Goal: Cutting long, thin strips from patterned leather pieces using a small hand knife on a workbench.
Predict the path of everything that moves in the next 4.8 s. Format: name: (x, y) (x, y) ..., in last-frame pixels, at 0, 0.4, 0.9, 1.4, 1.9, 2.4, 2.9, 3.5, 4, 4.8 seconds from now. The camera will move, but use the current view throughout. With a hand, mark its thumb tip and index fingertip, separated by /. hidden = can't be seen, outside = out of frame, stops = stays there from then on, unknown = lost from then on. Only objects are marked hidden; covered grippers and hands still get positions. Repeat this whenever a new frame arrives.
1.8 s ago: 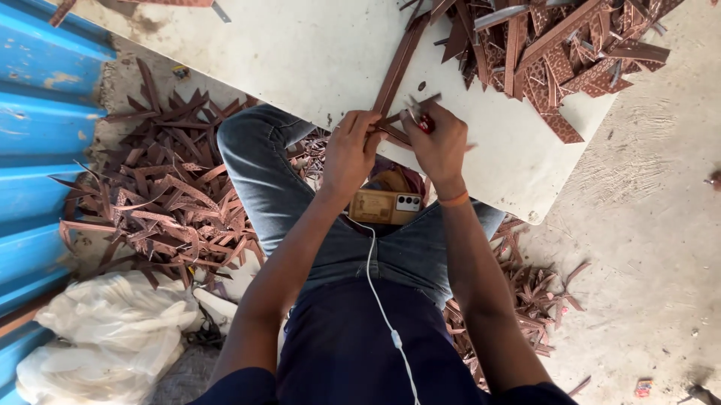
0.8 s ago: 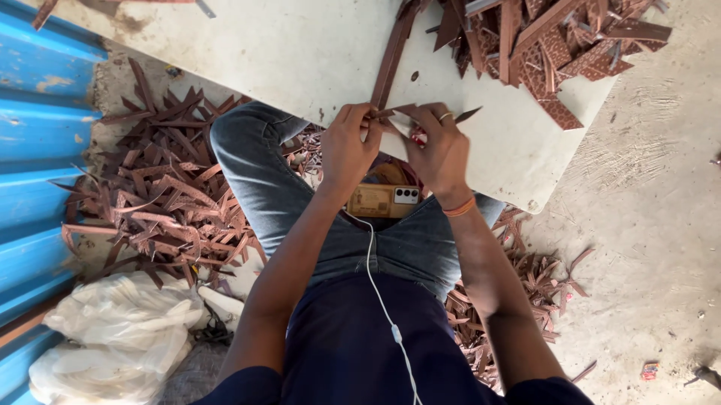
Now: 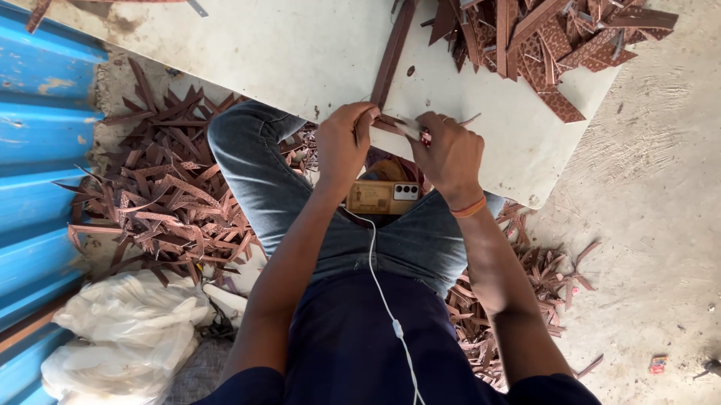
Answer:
small red-handled snips: (415, 133) (404, 130) (387, 119) (392, 120) (390, 117) (399, 120) (397, 121) (382, 115) stops
left hand: (371, 111)/(373, 106) (372, 112)/(372, 109) (376, 111)/(371, 109) (369, 110)/(371, 111) (376, 122)/(377, 118) (365, 115)/(368, 115) (367, 109)/(365, 109) (365, 110)/(364, 108) (358, 109)/(361, 110) (354, 114)/(357, 118)
right hand: (411, 134)/(421, 124) (391, 126)/(399, 112) (388, 121)/(394, 111) (390, 124)/(397, 112) (387, 118)/(394, 108) (391, 119)/(398, 110) (395, 123)/(400, 106) (387, 117)/(388, 110) stops

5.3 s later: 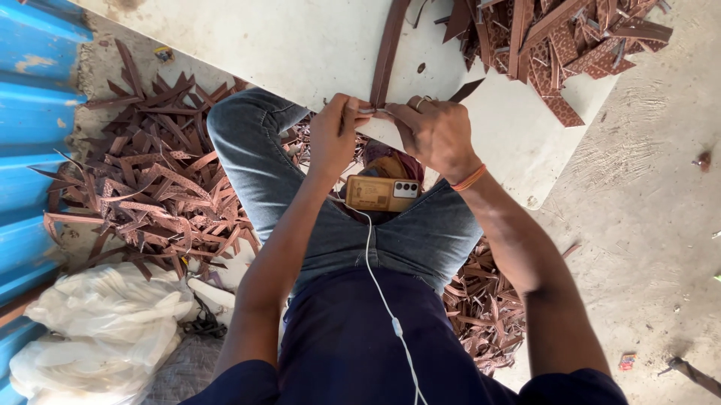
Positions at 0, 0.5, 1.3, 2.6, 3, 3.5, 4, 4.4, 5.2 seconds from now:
small red-handled snips: (386, 113) (387, 110) (386, 111) (389, 114) (381, 113) (381, 114) (410, 108) (409, 147) (359, 183)
brown V-shaped leather strap: (379, 93) (379, 90) (375, 89) (373, 93) (373, 93) (373, 94) (369, 95) (374, 122) (73, 244)
left hand: (358, 99)/(362, 109) (362, 110)/(364, 109) (357, 112)/(357, 111) (350, 108)/(354, 113) (355, 110)/(356, 113) (354, 116)/(357, 114) (347, 118)/(351, 116) (323, 134)/(334, 136) (327, 168)/(325, 163)
right hand: (390, 113)/(393, 109) (386, 111)/(394, 109) (388, 116)/(390, 107) (387, 115)/(392, 109) (383, 116)/(385, 110) (382, 116)/(386, 110) (386, 113)/(401, 100) (415, 133)/(404, 136) (342, 177)/(329, 151)

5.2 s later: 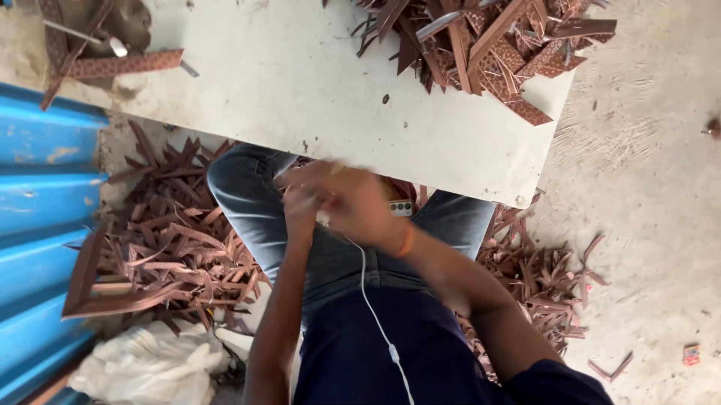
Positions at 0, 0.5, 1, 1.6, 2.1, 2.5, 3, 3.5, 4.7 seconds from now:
small red-handled snips: (331, 202) (463, 156) (475, 155) (472, 149) (451, 143) (375, 145) (387, 151) (398, 147) (391, 141)
brown V-shaped leather strap: hidden hidden outside outside (350, 145) (330, 127) (344, 125) (342, 122) (338, 130)
left hand: (320, 196)/(317, 191) (389, 145)/(393, 136) outside outside (335, 116)/(333, 119) (336, 152)/(330, 136) (354, 161)/(349, 137) (353, 152)/(358, 143) (346, 153)/(338, 139)
right hand: (316, 200)/(298, 179) (448, 147)/(437, 146) (461, 145)/(447, 146) (458, 138)/(446, 140) (428, 139)/(422, 138) (372, 147)/(370, 132) (375, 149)/(379, 140) (382, 147)/(384, 138) (372, 147)/(375, 138)

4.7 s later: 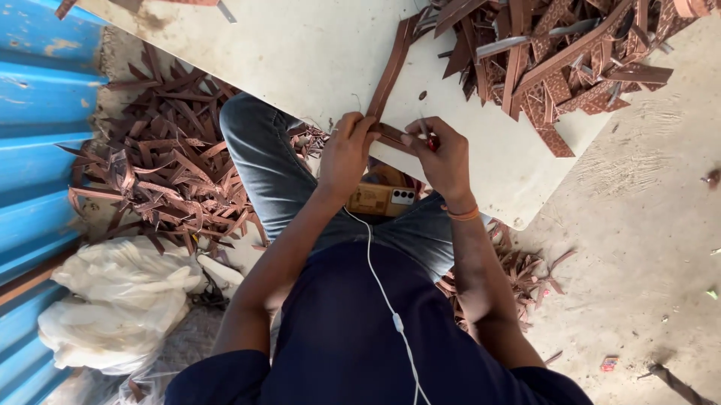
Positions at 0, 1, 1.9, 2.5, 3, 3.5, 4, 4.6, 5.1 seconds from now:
small red-handled snips: (428, 135) (394, 131) (391, 129) (390, 130) (394, 132) (396, 132) (406, 137) (393, 131) (399, 135)
brown V-shaped leather strap: (376, 109) (383, 109) (383, 110) (384, 111) (380, 112) (383, 113) (386, 115) stops
left hand: (377, 134)/(372, 118) (374, 123)/(373, 123) (377, 127)/(374, 124) (376, 127)/(374, 126) (366, 121)/(370, 121) (373, 129)/(376, 124) stops
right hand: (406, 136)/(412, 128) (393, 133)/(395, 120) (393, 132)/(393, 123) (393, 133)/(394, 124) (392, 133)/(394, 128) (394, 133)/(398, 128) (399, 136)/(402, 131) stops

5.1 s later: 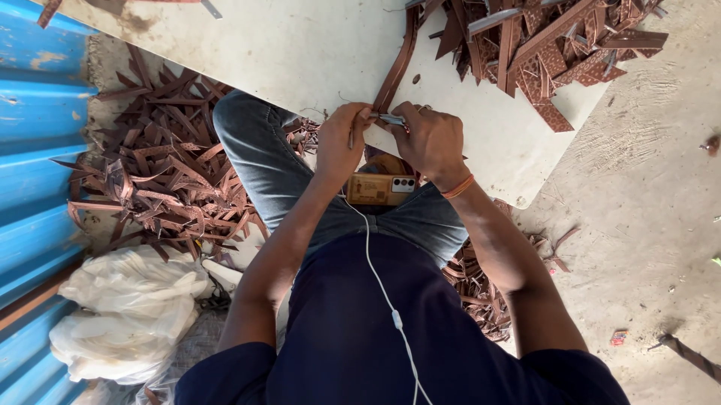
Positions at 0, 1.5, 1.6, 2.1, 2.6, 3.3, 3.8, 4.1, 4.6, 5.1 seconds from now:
small red-handled snips: (393, 119) (385, 118) (382, 118) (380, 116) (403, 120) (534, 85) outside (551, 70) (402, 158) (416, 98)
brown V-shaped leather strap: hidden hidden hidden hidden hidden hidden hidden (497, 39) (358, 94) (356, 94)
left hand: (364, 111)/(369, 107) (357, 106)/(358, 111) (357, 106)/(358, 111) (351, 103)/(357, 110) (275, 122)/(291, 129) (339, 168)/(344, 168) (367, 157)/(369, 152) (377, 143)/(381, 134) (352, 101)/(351, 89) (358, 120)/(354, 103)
right hand: (392, 123)/(399, 115) (384, 123)/(393, 116) (382, 122)/(392, 117) (381, 121)/(391, 114) (384, 121)/(399, 104) (515, 67)/(519, 64) outside (531, 53)/(529, 52) (386, 157)/(383, 150) (407, 101)/(416, 88)

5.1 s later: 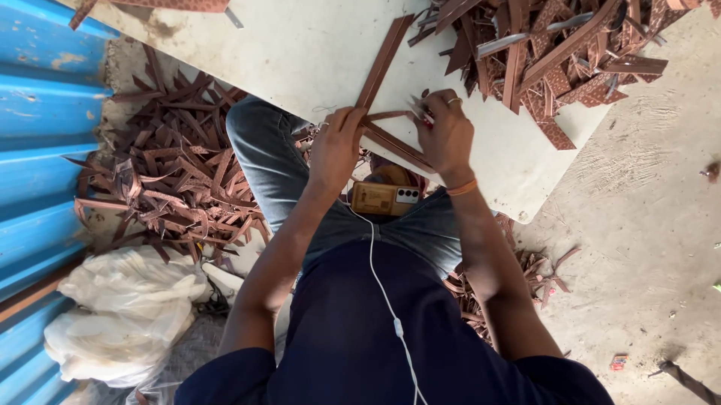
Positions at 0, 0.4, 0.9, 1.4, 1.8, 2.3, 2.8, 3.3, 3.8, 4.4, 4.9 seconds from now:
small red-handled snips: (421, 111) (416, 125) (400, 131) (383, 122) (394, 128) (382, 119) (382, 125) (385, 125) (380, 119) (370, 125) (375, 125)
left hand: (364, 129)/(362, 112) (371, 129)/(366, 115) (361, 118)/(363, 112) (365, 129)/(366, 114) (358, 114)/(362, 110) (361, 132)/(367, 119) (357, 113)/(360, 113) (359, 122)/(360, 115) (350, 123)/(355, 117) (349, 123)/(349, 123) (348, 124)/(348, 123)
right hand: (412, 114)/(422, 101) (390, 125)/(394, 118) (388, 129)/(399, 109) (384, 127)/(386, 119) (386, 126)/(388, 117) (385, 121)/(385, 113) (383, 127)/(385, 120) (384, 128)/(386, 122) (381, 122)/(387, 121) (372, 128)/(375, 121) (374, 128)/(376, 119)

